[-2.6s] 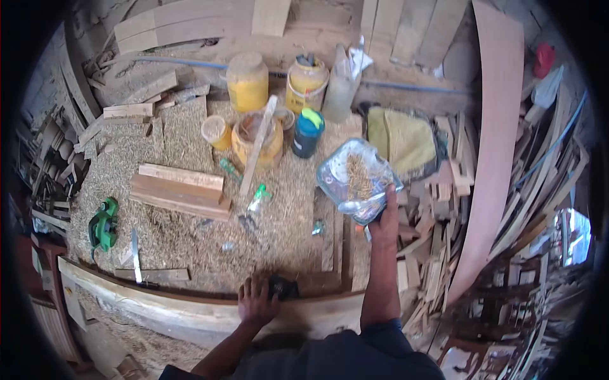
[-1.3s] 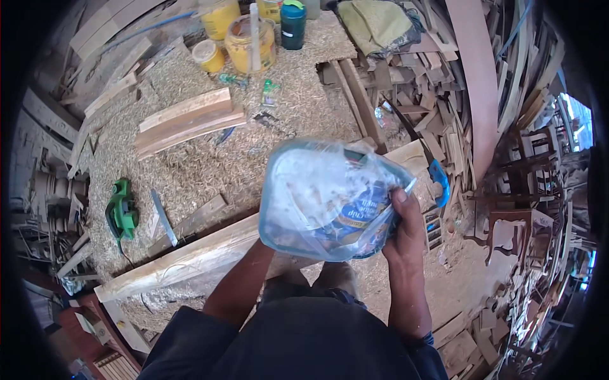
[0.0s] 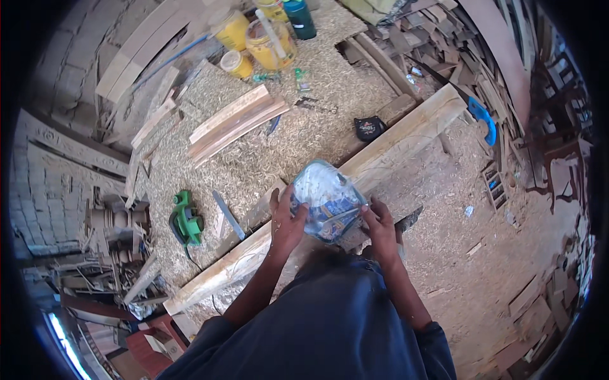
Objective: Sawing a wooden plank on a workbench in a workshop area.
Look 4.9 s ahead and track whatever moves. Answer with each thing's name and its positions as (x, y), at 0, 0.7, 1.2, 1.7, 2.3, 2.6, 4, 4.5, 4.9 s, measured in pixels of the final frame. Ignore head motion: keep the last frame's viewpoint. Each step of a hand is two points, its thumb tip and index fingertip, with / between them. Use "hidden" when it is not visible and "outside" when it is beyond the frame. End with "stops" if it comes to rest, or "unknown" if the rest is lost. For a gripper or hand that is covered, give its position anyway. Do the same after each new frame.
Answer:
left hand: (302, 206)/(288, 185) (338, 165)/(339, 159) (338, 173)/(339, 169) stops
right hand: (366, 211)/(370, 199) (346, 173)/(345, 170) (351, 173)/(348, 175) (356, 172)/(352, 170) (356, 163)/(355, 159) (358, 160)/(357, 156) (349, 175)/(348, 175) (350, 173)/(348, 172) (349, 173)/(351, 169)

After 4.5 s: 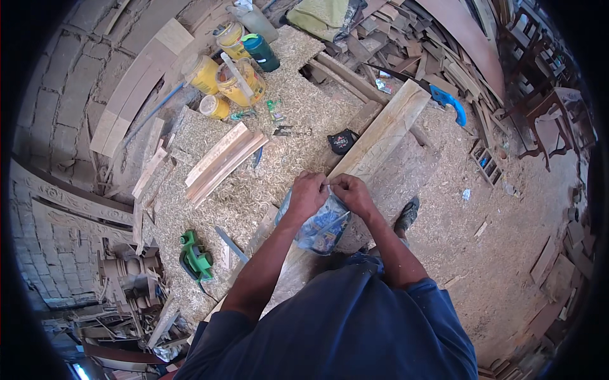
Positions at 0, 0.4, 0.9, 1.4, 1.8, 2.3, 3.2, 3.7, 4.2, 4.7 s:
left hand: (326, 189)/(324, 185) (325, 188)/(322, 185) (326, 190)/(323, 185) (326, 189)/(323, 185) (327, 190)/(324, 185) (328, 190)/(324, 185) (321, 180)/(315, 175) (318, 180)/(314, 177) (311, 188)/(309, 176) (339, 226)/(341, 208)
right hand: (333, 187)/(332, 186) (332, 187)/(333, 183) (332, 187)/(331, 185) (334, 185)/(334, 182) (337, 184)/(336, 181) (337, 181)/(336, 181) (365, 224)/(361, 213) (368, 224)/(369, 224) (357, 220)/(358, 227) (354, 228)/(355, 222)

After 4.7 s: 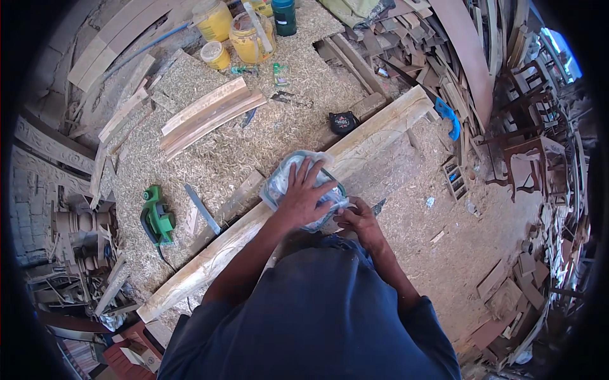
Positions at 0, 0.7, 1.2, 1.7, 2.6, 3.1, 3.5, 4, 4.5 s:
green plastic food tub with blue printed lid: (304, 191) (302, 188) (300, 190) (298, 188) (310, 193) (319, 196) (337, 191) (381, 172) (378, 161)
clear plastic bag: (304, 191) (303, 188) (301, 189) (304, 187) (309, 191) (319, 193) (334, 189) (200, 175) (155, 144)
metal spoon: hidden hidden (333, 184) (360, 170) (367, 229) (366, 232) (365, 235) (386, 237) (384, 220)
left hand: (328, 204)/(333, 186) (326, 203)/(326, 192) (323, 199)/(322, 193) (327, 203)/(322, 192) (287, 177)/(283, 175) (269, 156)/(291, 159) (285, 151)/(293, 165) (155, 199)/(163, 190) (173, 157)/(153, 169)
right hand: (342, 209)/(341, 203) (348, 199)/(349, 185) (340, 183)/(344, 180) (396, 154)/(393, 153) (336, 188)/(342, 199) (337, 198)/(329, 204) (359, 190)/(347, 196) (401, 183)/(388, 188) (396, 183)/(396, 176)

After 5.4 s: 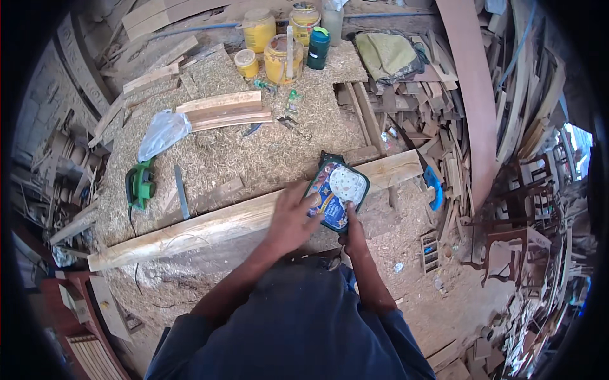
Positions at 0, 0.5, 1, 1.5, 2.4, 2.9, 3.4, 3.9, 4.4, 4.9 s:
green plastic food tub with blue printed lid: (336, 195) (327, 190) (319, 197) (316, 196) (305, 194) (301, 199) (303, 200) (304, 200) (308, 199) (316, 199)
metal spoon: (338, 259) (373, 251) (477, 239) (428, 243) (356, 224) (354, 215) (353, 214) (347, 227) (346, 233) (372, 218)
left hand: (319, 217)/(314, 194) (349, 211)/(342, 176) (342, 220)/(341, 190) (350, 211)/(341, 194) (337, 225)/(331, 207) (338, 204)/(323, 188) (336, 204)/(324, 198) (314, 193)/(312, 198) (302, 178)/(296, 192) (306, 178)/(300, 188)
right hand: (351, 203)/(338, 217) (391, 209)/(380, 208) (534, 198)/(530, 182) (428, 211)/(412, 216) (348, 203)/(334, 206) (349, 193)/(334, 195) (348, 193)/(332, 196) (336, 200)/(328, 196) (333, 200)/(325, 192) (366, 191)/(355, 189)

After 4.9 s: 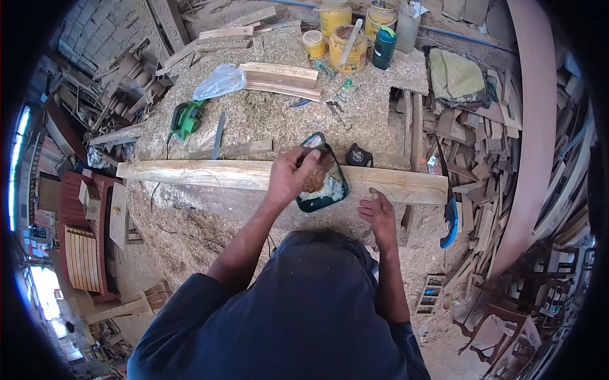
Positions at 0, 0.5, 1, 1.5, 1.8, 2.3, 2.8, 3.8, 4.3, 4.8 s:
green plastic food tub with blue printed lid: (319, 178) (315, 176) (320, 179) (317, 181) (318, 182) (314, 184) (316, 185) (324, 185) (337, 196) (336, 190)
metal spoon: (374, 224) (407, 217) (387, 200) (368, 184) (358, 175) (342, 163) (347, 167) (340, 182) (348, 197) (345, 187)
left hand: (316, 154)/(310, 163) (347, 203)/(341, 186) (310, 165)/(301, 145) (312, 169)/(302, 148) (313, 172)/(303, 150) (318, 155)/(305, 149) (333, 152)/(315, 164) (313, 130)/(311, 133) (244, 87)/(236, 92) (251, 76)/(241, 84)
right hand: (377, 195)/(370, 190) (423, 219)/(409, 220) (383, 212)/(385, 204) (330, 177)/(334, 161) (329, 181)/(334, 162) (332, 177)/(337, 160) (337, 178)/(340, 162) (361, 192)/(354, 197) (351, 211)/(359, 216) (345, 206)/(352, 195)

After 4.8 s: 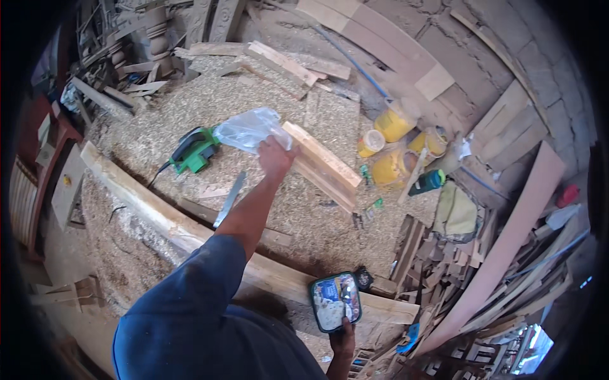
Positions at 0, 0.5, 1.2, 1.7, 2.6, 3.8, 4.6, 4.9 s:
green plastic food tub with blue printed lid: (336, 302) (328, 305) (322, 302) (322, 313) (306, 319) (349, 301) (348, 269) (343, 234)
clear plastic bag: (252, 130) (233, 136) (240, 216) (295, 258) (338, 287) (355, 301) (339, 254) (346, 209)
metal spoon: (345, 302) (332, 303) (323, 305) (323, 317) (310, 324) (347, 301) (347, 284) (343, 252)
left hand: (294, 145)/(278, 146) (220, 153)/(218, 153) (214, 192)/(230, 197) (280, 236)/(278, 231) (315, 274)/(322, 270) (330, 327)/(339, 312) (366, 250)/(371, 241) (373, 237)/(377, 232)
right hand: (344, 321)/(347, 308) (331, 325)/(333, 312) (333, 318)/(332, 306) (334, 333)/(336, 315) (325, 338)/(325, 318) (350, 318)/(350, 306) (360, 282)/(357, 269) (350, 253)/(353, 242)

